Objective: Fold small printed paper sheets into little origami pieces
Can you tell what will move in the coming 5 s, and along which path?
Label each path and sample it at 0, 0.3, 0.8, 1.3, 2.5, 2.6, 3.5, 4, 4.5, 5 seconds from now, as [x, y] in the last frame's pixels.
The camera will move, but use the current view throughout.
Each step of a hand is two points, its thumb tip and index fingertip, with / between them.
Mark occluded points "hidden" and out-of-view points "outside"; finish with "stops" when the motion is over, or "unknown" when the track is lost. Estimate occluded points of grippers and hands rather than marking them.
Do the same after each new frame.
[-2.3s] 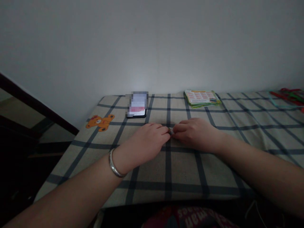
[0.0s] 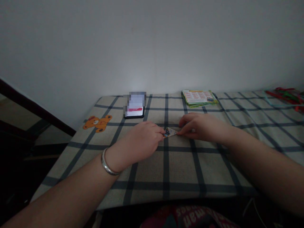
left hand: [158, 140]/[163, 141] [157, 137]/[162, 140] [159, 137]/[162, 138] [161, 134]/[166, 130] [163, 126]/[164, 123] [162, 127]/[164, 124] [164, 132]/[170, 122] [167, 135]/[168, 122] [166, 134]/[171, 128] [164, 134]/[168, 130]
right hand: [183, 136]/[179, 137] [184, 135]/[181, 137] [174, 136]/[173, 133] [174, 133]/[172, 132] [170, 130]/[170, 130] [170, 130]/[169, 130] [168, 129]/[169, 130] [168, 130]/[168, 129] [171, 131]/[171, 130] [172, 134]/[171, 132]

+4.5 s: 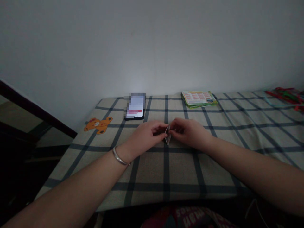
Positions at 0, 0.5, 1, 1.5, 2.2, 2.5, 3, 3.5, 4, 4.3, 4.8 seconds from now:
left hand: [166, 135]/[171, 129] [164, 136]/[168, 132] [163, 140]/[167, 140] [161, 140]/[165, 142] [162, 136]/[166, 132] [163, 137]/[166, 133] [164, 141]/[164, 134] [165, 134]/[164, 130] [166, 134]/[166, 131] [167, 136]/[167, 134] [164, 135]/[162, 137]
right hand: [171, 132]/[171, 132] [172, 135]/[171, 133] [172, 138]/[170, 138] [173, 140]/[167, 143] [172, 145]/[167, 144] [174, 143]/[168, 144] [169, 143]/[171, 134] [170, 137]/[171, 134] [172, 133]/[171, 132] [172, 135]/[172, 133] [170, 134]/[170, 135]

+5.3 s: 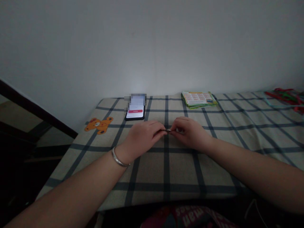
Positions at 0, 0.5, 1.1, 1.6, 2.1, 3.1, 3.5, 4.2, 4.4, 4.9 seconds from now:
left hand: [165, 133]/[163, 132] [163, 131]/[160, 134] [166, 132]/[160, 131] [166, 130]/[161, 136] [165, 134]/[160, 138] [165, 133]/[166, 133] stops

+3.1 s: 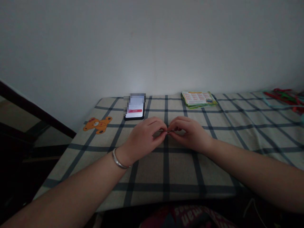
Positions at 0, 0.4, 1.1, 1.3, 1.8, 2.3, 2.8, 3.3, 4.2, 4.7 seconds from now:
left hand: [164, 133]/[165, 133] [163, 135]/[165, 135] [162, 135]/[164, 135] [163, 135]/[164, 136] [163, 135]/[165, 135] [160, 132]/[162, 131] [160, 130]/[163, 126] [160, 127]/[161, 124] [158, 127]/[160, 124] [162, 130]/[163, 127]
right hand: [171, 134]/[170, 134] [170, 136]/[170, 136] [171, 135]/[170, 137] [170, 135]/[169, 137] [170, 134]/[170, 136] [172, 133]/[171, 135] [171, 132]/[170, 132] [173, 128]/[175, 125] [178, 126]/[174, 125] [172, 134]/[167, 129]

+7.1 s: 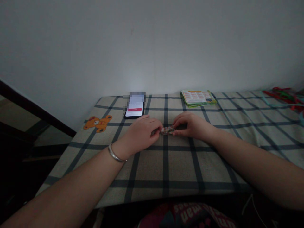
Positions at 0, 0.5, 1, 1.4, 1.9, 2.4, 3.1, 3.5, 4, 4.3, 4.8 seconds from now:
small folded printed paper: [167, 131] [166, 131] [167, 127] [166, 125] [164, 126] [165, 126] [167, 128] [167, 131] [167, 130] [168, 130] [166, 127]
left hand: [158, 132]/[161, 133] [158, 132]/[160, 132] [162, 130]/[160, 130] [162, 127]/[159, 126] [164, 128]/[160, 126] [163, 128]/[161, 125] [166, 132]/[163, 133] [165, 132]/[163, 134] [163, 130]/[163, 133] [163, 130]/[164, 132] [163, 127]/[161, 131]
right hand: [172, 134]/[172, 130] [172, 134]/[173, 132] [170, 132]/[174, 128] [170, 129]/[176, 128] [169, 128]/[176, 128] [168, 129]/[168, 127] [169, 130]/[169, 130] [168, 133]/[171, 135] [168, 132]/[173, 136] [169, 131]/[177, 137] [171, 125]/[176, 132]

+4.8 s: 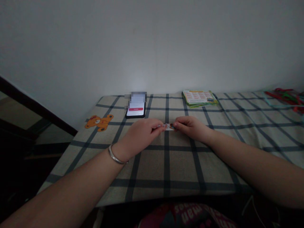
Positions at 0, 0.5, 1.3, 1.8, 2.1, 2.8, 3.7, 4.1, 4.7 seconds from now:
small folded printed paper: [168, 127] [169, 128] [168, 128] [167, 125] [168, 123] [168, 120] [155, 92] [153, 90] [155, 90]
left hand: [165, 127]/[163, 131] [166, 132]/[165, 134] [162, 129]/[159, 134] [158, 126]/[156, 132] [156, 124]/[157, 128] [156, 123]/[153, 124] [158, 127]/[156, 127] stops
right hand: [172, 125]/[178, 132] [171, 131]/[175, 134] [171, 129]/[175, 132] [174, 126]/[177, 131] [176, 124]/[176, 129] [180, 121]/[179, 121] [162, 93]/[162, 95] [161, 93]/[159, 94] [187, 103]/[188, 98]

